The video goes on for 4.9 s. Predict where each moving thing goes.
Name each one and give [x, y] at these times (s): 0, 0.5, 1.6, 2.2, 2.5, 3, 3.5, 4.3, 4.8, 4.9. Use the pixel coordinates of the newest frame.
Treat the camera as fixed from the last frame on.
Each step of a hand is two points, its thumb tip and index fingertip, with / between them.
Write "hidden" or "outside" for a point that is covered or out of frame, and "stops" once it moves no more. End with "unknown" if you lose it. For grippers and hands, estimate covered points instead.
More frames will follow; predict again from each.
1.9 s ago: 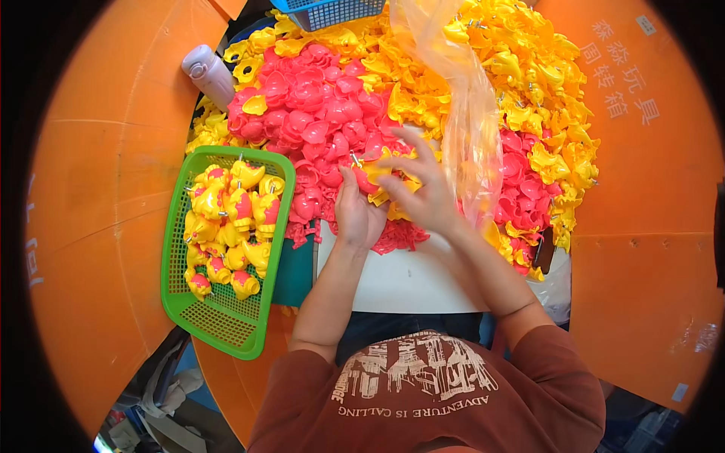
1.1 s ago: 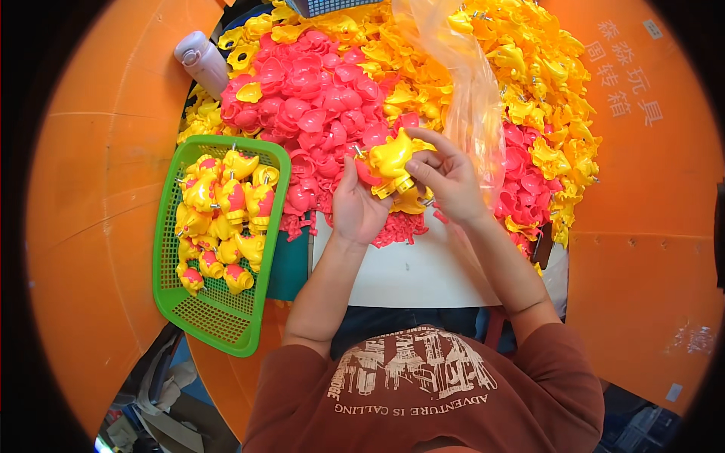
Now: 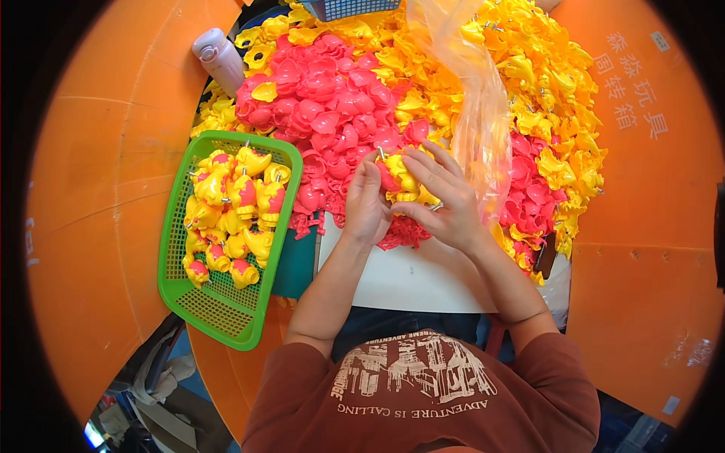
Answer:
yellow duck shell with pink wing and metal pin: [389, 177] [385, 177] [390, 173] [402, 172] [227, 212] [245, 196] stops
yellow duck half shell: [402, 173] [396, 176] [397, 169] [407, 166] [219, 200] [236, 194] stops
yellow duck half shell: hidden hidden hidden hidden [423, 158] [417, 161] [383, 160] [395, 170] stops
left hand: [364, 161]/[383, 148] [362, 162]/[387, 145] [397, 179]/[393, 149] [406, 186]/[388, 159] [243, 191]/[204, 190] [360, 149]/[354, 138] [395, 168]/[389, 140] [388, 159]/[396, 150] [401, 169]/[403, 158] [402, 169]/[404, 158]
right hand: [398, 207]/[405, 159] [394, 209]/[398, 161] [414, 163]/[405, 150] [432, 150]/[400, 166] [465, 153]/[450, 144] [433, 160]/[442, 154] [396, 133]/[395, 128] [442, 202]/[443, 199] [419, 166]/[409, 155] [414, 169]/[408, 158]

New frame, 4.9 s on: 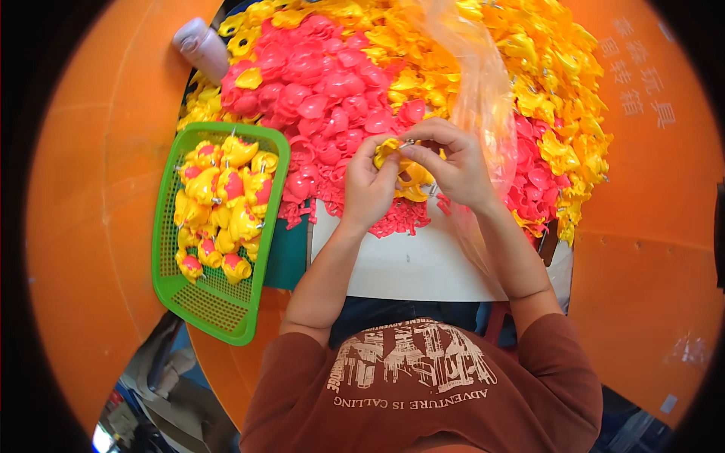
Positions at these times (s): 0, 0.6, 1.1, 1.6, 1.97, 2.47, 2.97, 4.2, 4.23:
yellow duck half shell: [386, 151] [385, 153] [388, 158] [348, 141] [363, 145] [378, 148] [377, 147] [388, 140] [386, 137]
small metal pin: [404, 144] [393, 142] [357, 134] [326, 129] [344, 130] [360, 137] [353, 137] [366, 133] [364, 132]
pink plastic wing: hidden hidden hidden [384, 164] [384, 164] [384, 164] [409, 150] [378, 157] [377, 156]
left hand: [397, 152]/[398, 141] [388, 155]/[389, 143] [395, 160]/[398, 146] [350, 140]/[347, 129] [361, 135]/[364, 127] [400, 150]/[390, 131] [375, 140]/[381, 129] [359, 138]/[392, 127] [355, 137]/[387, 127]
right hand: [409, 152]/[402, 141] [400, 145]/[399, 139] [399, 142]/[399, 138] [377, 113]/[384, 107] [402, 130]/[399, 119] [413, 152]/[402, 141] [424, 167]/[418, 162] [395, 166]/[394, 157] [399, 156]/[398, 148]

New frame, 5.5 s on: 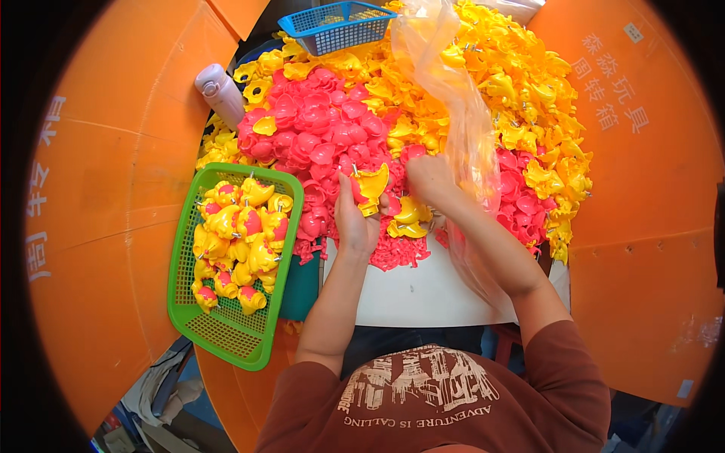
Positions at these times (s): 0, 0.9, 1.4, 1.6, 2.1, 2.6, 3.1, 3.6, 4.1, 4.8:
yellow duck half shell: [373, 186] [377, 187] [384, 189] [386, 192] [387, 194] [387, 199] [348, 199] [255, 223] [277, 217] [215, 183]
small metal pin: [356, 170] [361, 170] [368, 170] [370, 172] [372, 173] [375, 175] [335, 185] [293, 196] [251, 209] [178, 197]
pink plastic wing: [357, 191] [363, 189] [370, 194] [373, 196] [372, 197] [374, 200] [331, 209] [240, 235] [268, 229] [212, 212]
left hand: [339, 175]/[370, 173] [345, 173]/[375, 173] [353, 175]/[381, 177] [356, 178]/[382, 179] [355, 178]/[384, 180] [357, 178]/[387, 183] [320, 194]/[333, 184] [221, 225]/[226, 208] [242, 218]/[256, 200] [184, 210]/[200, 170]
right hand: [416, 180]/[419, 178] [414, 182]/[412, 173] [412, 188]/[407, 179] [412, 189]/[403, 179] [415, 179]/[410, 171] [401, 184]/[399, 182] [426, 159]/[423, 141] [433, 174]/[434, 166] [426, 182]/[428, 174] [426, 136]/[422, 127]

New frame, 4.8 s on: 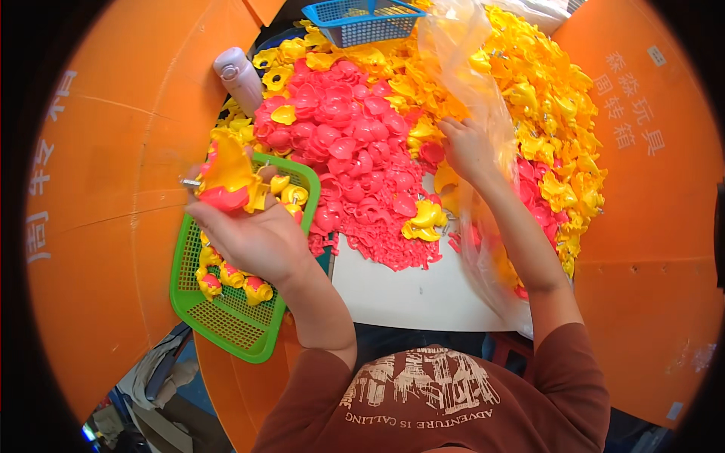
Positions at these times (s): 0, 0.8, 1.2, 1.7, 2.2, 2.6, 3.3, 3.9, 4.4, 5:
yellow duck half shell: [232, 170] [389, 167] [389, 174] [404, 184] [406, 184] [418, 191] [269, 221] [230, 272] stops
small metal pin: [190, 182] [367, 153] [372, 154] [394, 158] [398, 160] [414, 170] hidden hidden hidden hidden
pink plastic wing: [224, 199] [376, 174] [378, 177] [399, 182] [396, 183] hidden hidden hidden hidden hidden
yellow duck half shell: [426, 134] [430, 140] [392, 162] [414, 179] [414, 178] [422, 185] [275, 211] [234, 267] stops
yellow duck half shell with metal pin: hidden hidden hidden hidden hidden hidden [442, 204] [433, 173] [394, 185] [387, 190]
left hand: [197, 196]/[216, 155] [358, 161]/[372, 149] [363, 164]/[379, 153] [380, 167]/[398, 154] [408, 180]/[402, 154] [411, 192]/[409, 162] [288, 217]/[262, 203] [421, 180]/[426, 174] [391, 189]/[390, 178] [400, 189]/[394, 177]
right hand: [445, 138]/[441, 128] [451, 146]/[442, 125] [419, 174]/[421, 152] [411, 208]/[410, 161] [418, 205]/[418, 161] [439, 183]/[429, 162] [428, 212]/[428, 175] [437, 189]/[431, 166] [446, 212]/[444, 204] [434, 187]/[431, 175]

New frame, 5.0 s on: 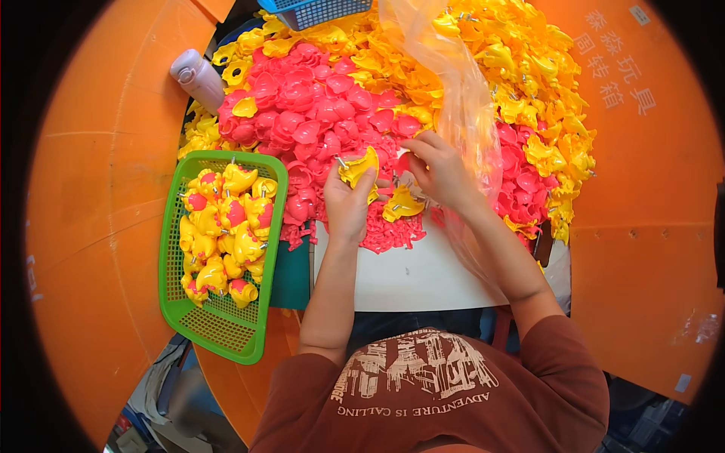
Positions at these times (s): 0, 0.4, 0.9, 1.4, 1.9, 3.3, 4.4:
yellow duck half shell with metal pin: [360, 171] [363, 169] [368, 170] [368, 169] [380, 171] [385, 169] [363, 167]
pink plastic wing: [404, 164] [399, 183] [403, 191] [403, 182] [387, 173] [376, 183] [347, 174]
left hand: [374, 168]/[366, 156] [385, 174]/[373, 154] [388, 175]/[375, 157] [385, 175]/[371, 155] [373, 166]/[376, 149] [352, 166]/[381, 151] [328, 162]/[358, 152]
right hand: [412, 162]/[407, 150] [407, 174]/[402, 163] [410, 192]/[403, 176] [410, 183]/[406, 169] [397, 179]/[396, 175] [389, 193]/[389, 187] [418, 165]/[417, 161]

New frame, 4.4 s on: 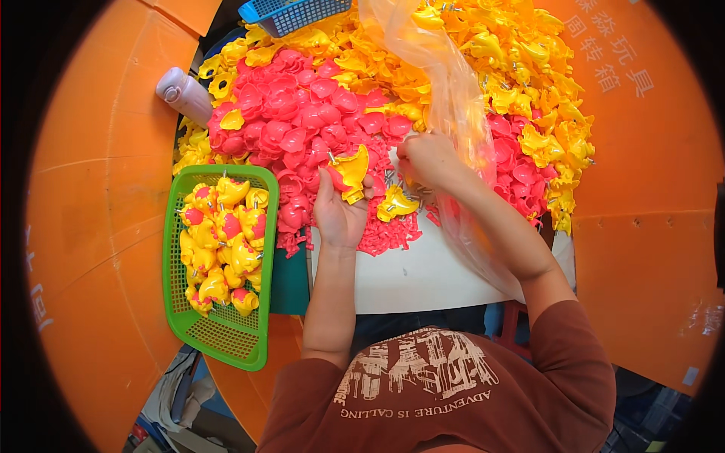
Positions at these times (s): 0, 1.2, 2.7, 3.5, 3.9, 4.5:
yellow duck half shell with metal pin: [352, 171] [356, 172] [366, 187] [363, 173] [362, 184] [367, 187]
pink plastic wing: [336, 179] [340, 179] [352, 186] [357, 180] [356, 184] [360, 191]
yellow duck half shell: hidden hidden hidden [368, 155] [371, 177] [373, 182]
left hand: [317, 169]/[346, 156] [323, 169]/[350, 157] [341, 171]/[365, 161] [341, 171]/[347, 153] [340, 173]/[359, 150] [339, 180]/[364, 156]
right hand: [410, 163]/[409, 158] [394, 147]/[390, 144] [374, 166]/[365, 159] [384, 169]/[386, 142] [382, 202]/[377, 162] [391, 204]/[382, 170]

